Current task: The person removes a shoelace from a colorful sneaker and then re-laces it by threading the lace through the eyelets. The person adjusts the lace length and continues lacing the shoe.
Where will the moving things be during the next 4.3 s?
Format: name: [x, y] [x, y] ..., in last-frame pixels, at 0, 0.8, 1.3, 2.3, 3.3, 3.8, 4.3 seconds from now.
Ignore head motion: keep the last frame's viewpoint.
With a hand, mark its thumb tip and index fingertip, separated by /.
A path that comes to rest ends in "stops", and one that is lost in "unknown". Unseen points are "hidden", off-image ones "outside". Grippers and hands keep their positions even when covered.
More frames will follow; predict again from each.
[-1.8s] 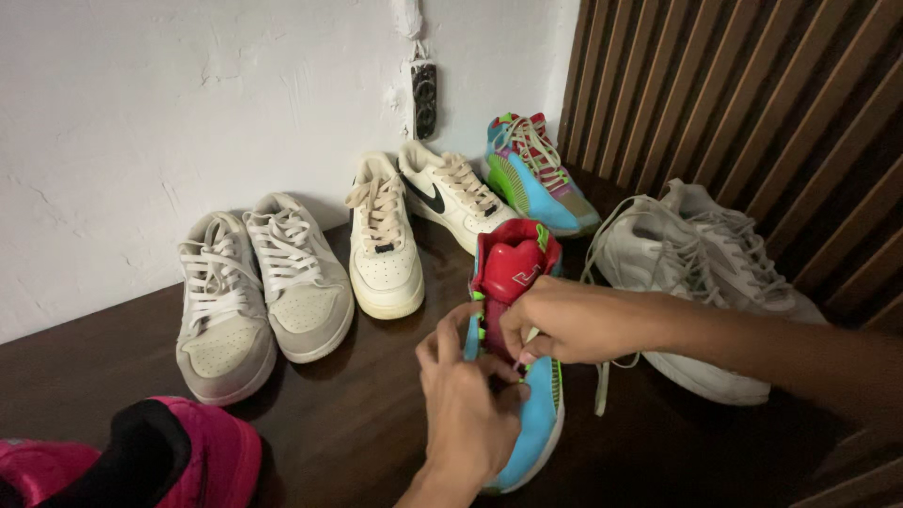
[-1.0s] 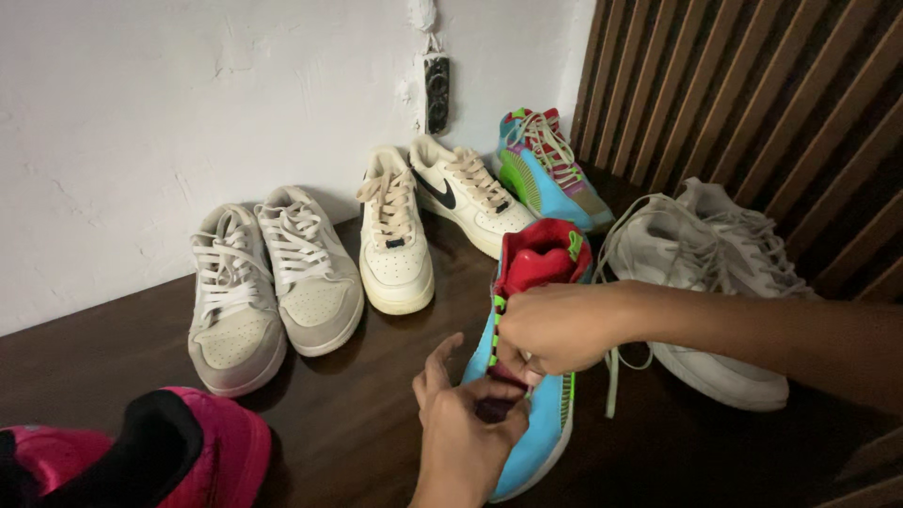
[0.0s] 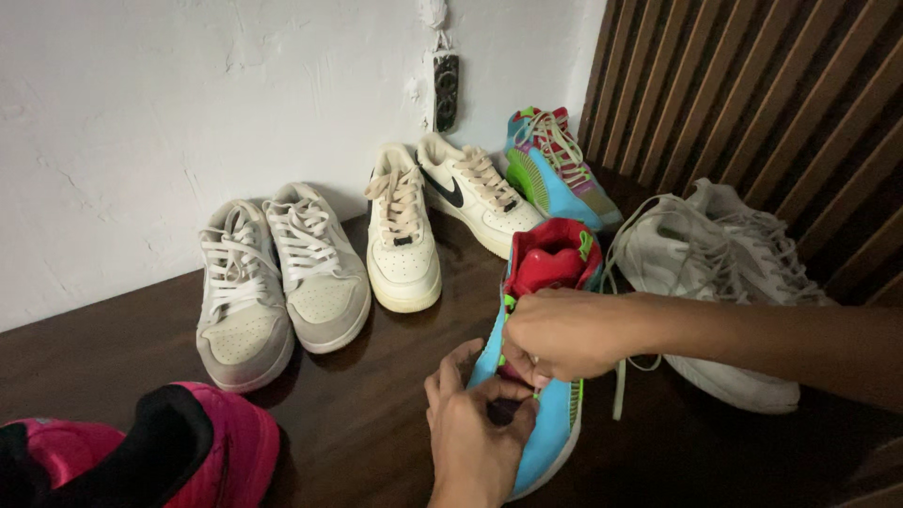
blue and red multicolored sneaker: [540, 356] [540, 359] [539, 357] [531, 328] [545, 354] stops
pale loose shoelace: [621, 370] [620, 376] [597, 341] [610, 311] [629, 347] [621, 382] [622, 407]
left hand: [533, 414]/[527, 387] [533, 411]/[525, 384] [528, 409]/[527, 377] [588, 395]/[595, 385] [531, 412]/[520, 396] [555, 409]/[538, 375] [568, 434]/[539, 384]
right hand: [549, 382]/[541, 380] [557, 378]/[541, 381] [557, 371]/[549, 349] [706, 226]/[713, 221] [647, 324]/[633, 321] [553, 374]/[549, 364] [569, 391]/[572, 378]

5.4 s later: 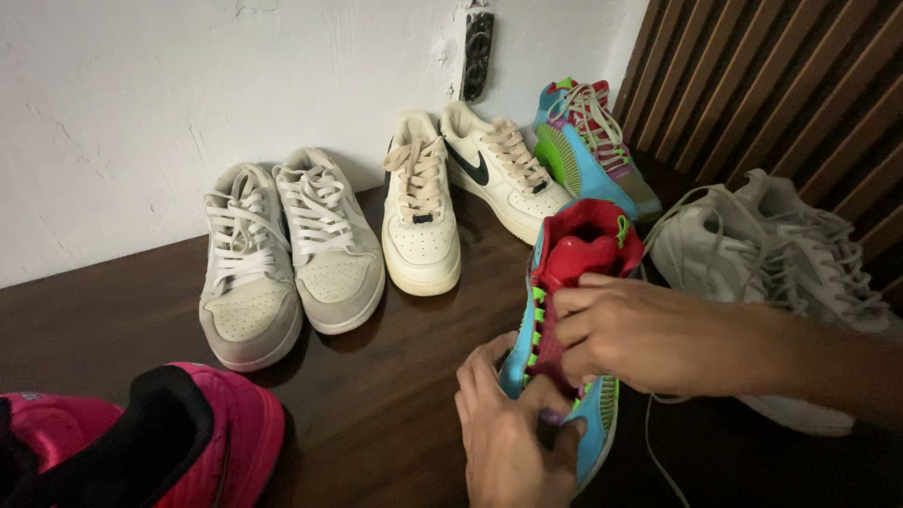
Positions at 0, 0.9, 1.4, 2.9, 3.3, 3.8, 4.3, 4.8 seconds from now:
pale loose shoelace: [652, 402] [655, 402] [662, 406] [667, 402] [662, 397] [659, 406] [662, 309] [652, 318]
left hand: [577, 439]/[559, 409] [580, 429]/[563, 394] [581, 420]/[573, 388] [567, 404]/[559, 388] [571, 404]/[554, 377] [555, 416]/[556, 375] [565, 399]/[554, 379] [560, 405]/[516, 334]
right hand: [594, 383]/[583, 388] [598, 386]/[602, 385] [589, 389]/[581, 396] [572, 379]/[562, 360] [573, 384]/[566, 356] [587, 386]/[565, 362] [593, 388]/[581, 366] [580, 399]/[568, 372]

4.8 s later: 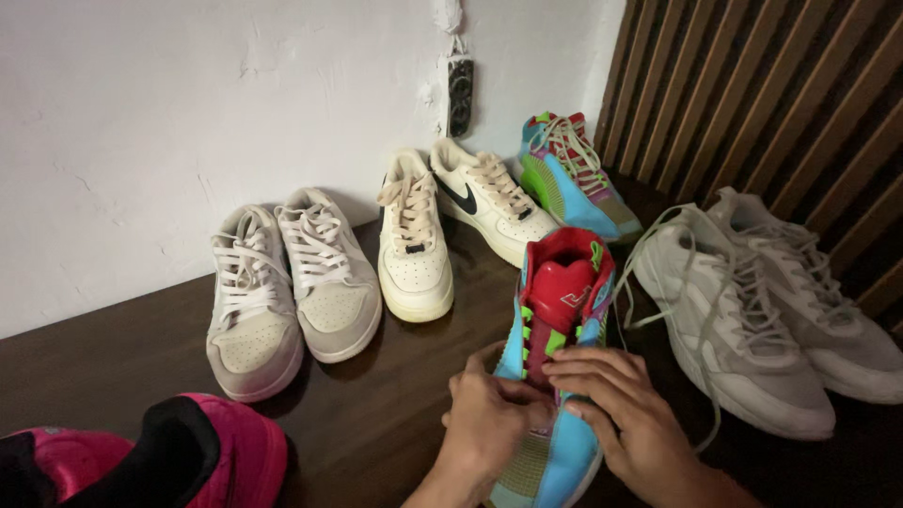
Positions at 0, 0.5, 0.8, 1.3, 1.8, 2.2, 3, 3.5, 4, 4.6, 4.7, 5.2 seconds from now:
pale loose shoelace: [626, 325] [626, 323] [626, 324] [628, 351] [626, 308] [620, 293] [619, 299] [630, 384] [627, 386] [629, 394] [632, 398] [634, 408]
left hand: [548, 411]/[507, 348] [548, 402]/[506, 350] [548, 401]/[536, 392] [542, 419]/[546, 392] [553, 413]/[548, 389] [553, 411]/[542, 391] [551, 414]/[542, 387] [552, 413]/[548, 388] [556, 409]/[550, 388] [552, 411]/[551, 383] [554, 411]/[549, 390] [554, 410]/[548, 396]
right hand: [566, 404]/[554, 379] [568, 416]/[565, 413] [605, 419]/[576, 420] [584, 438]/[580, 410] [580, 375]/[565, 365] [562, 386]/[541, 379] [570, 405]/[556, 386] [580, 369]/[573, 370] [573, 372]/[570, 376] [582, 381]/[571, 380] [582, 381]/[573, 380] [564, 398]/[554, 381]

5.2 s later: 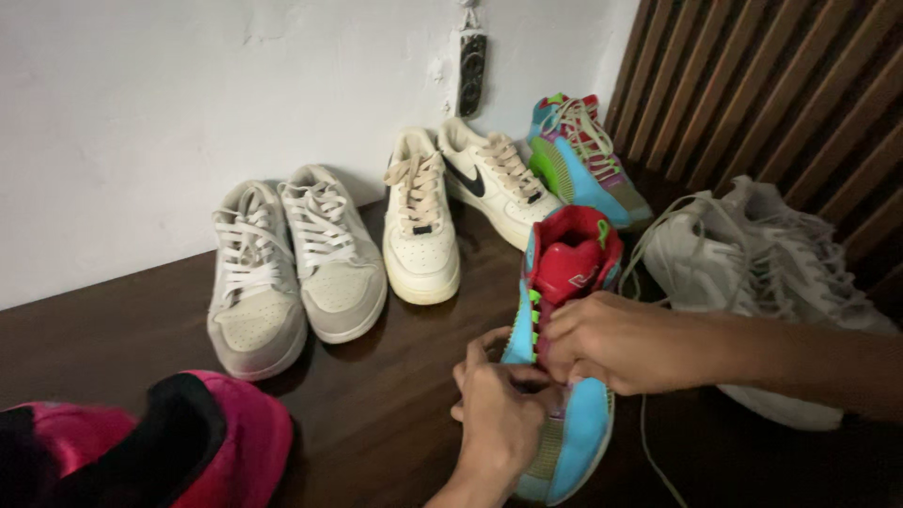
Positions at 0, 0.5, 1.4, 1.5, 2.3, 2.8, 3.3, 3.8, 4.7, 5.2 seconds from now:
pale loose shoelace: [643, 398] [642, 309] [646, 324] [647, 323] [651, 324] [648, 322] [647, 318] [644, 320] [627, 356] [645, 371]
left hand: [559, 398]/[553, 383] [550, 401]/[558, 374] [549, 394]/[560, 379] [553, 393]/[562, 380] [541, 407]/[562, 380] [556, 404]/[558, 387] [564, 402]/[565, 390] [568, 400]/[571, 389] [565, 396]/[580, 381] [542, 377]/[561, 353]
right hand: [572, 386]/[562, 369] [578, 380]/[574, 364] [577, 372]/[583, 332] [577, 371]/[585, 331] [582, 374]/[579, 343] [580, 369]/[585, 324] [585, 372]/[584, 327] [592, 382]/[609, 341] [584, 421]/[607, 374] [600, 405]/[611, 355]

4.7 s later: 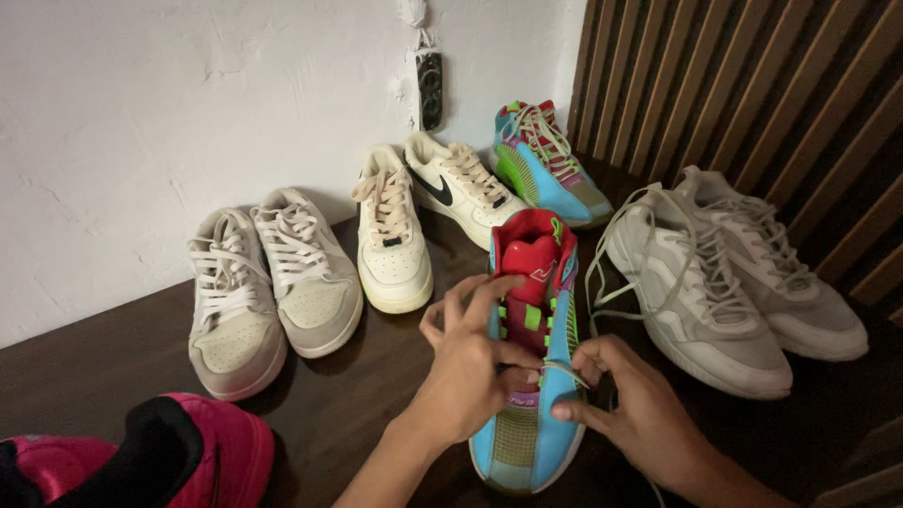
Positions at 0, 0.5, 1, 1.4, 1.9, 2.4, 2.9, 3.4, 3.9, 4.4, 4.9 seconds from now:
pale loose shoelace: [590, 346] [601, 357] [596, 308] [604, 354] [605, 350] [604, 341] stops
left hand: [531, 389]/[542, 373] [508, 372]/[524, 348] [539, 407]/[541, 384] [543, 406]/[555, 384] [545, 399]/[546, 374] [555, 411]/[554, 388] [555, 414]/[550, 389] [551, 410]/[545, 381] [545, 413]/[541, 387] [541, 395]/[545, 387] [533, 395]/[533, 367]
right hand: [554, 412]/[574, 365] [562, 394]/[568, 345] [572, 404]/[565, 376] [575, 398]/[579, 376] [575, 391]/[568, 366] [576, 378]/[582, 378] [581, 375]/[587, 375] [585, 377]/[582, 372] [582, 373]/[593, 370] [590, 372]/[572, 336] [575, 336]/[574, 327]

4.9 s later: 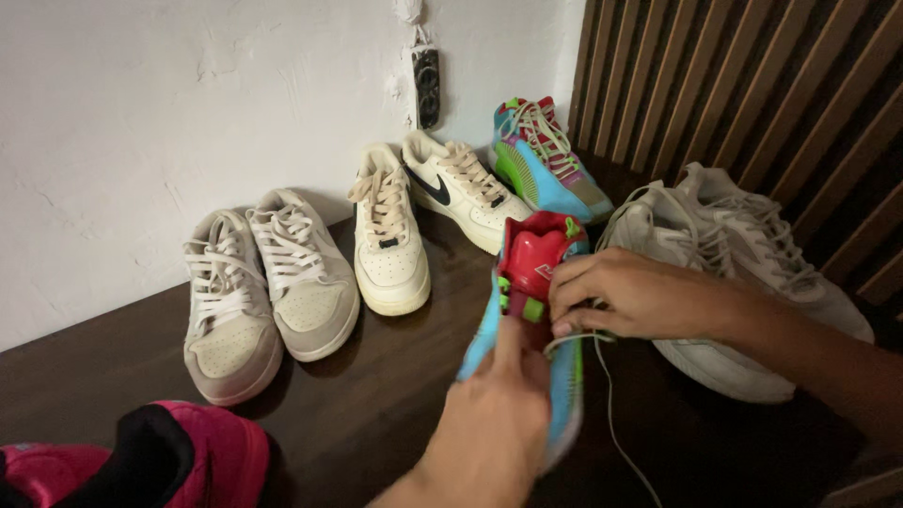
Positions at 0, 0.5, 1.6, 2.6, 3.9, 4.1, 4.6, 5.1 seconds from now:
blue and red multicolored sneaker: [529, 346] [559, 342] [556, 348] [539, 346] [559, 346] [566, 351] stops
pale loose shoelace: [594, 339] [599, 330] [546, 411] [591, 443] [591, 427] [598, 426] [588, 426] [597, 424]
left hand: [525, 395]/[525, 367] [575, 392]/[555, 370] [411, 377]/[403, 343] [495, 370]/[489, 361] [504, 369]/[515, 364] [512, 379]/[525, 372] [516, 370]/[524, 362] [536, 387]/[549, 363]
right hand: [568, 336]/[567, 326] [585, 327]/[585, 315] [541, 321]/[512, 292] [543, 378]/[536, 362] [569, 381]/[567, 373] [571, 390]/[577, 392] [560, 382]/[567, 386] [574, 395]/[570, 386]

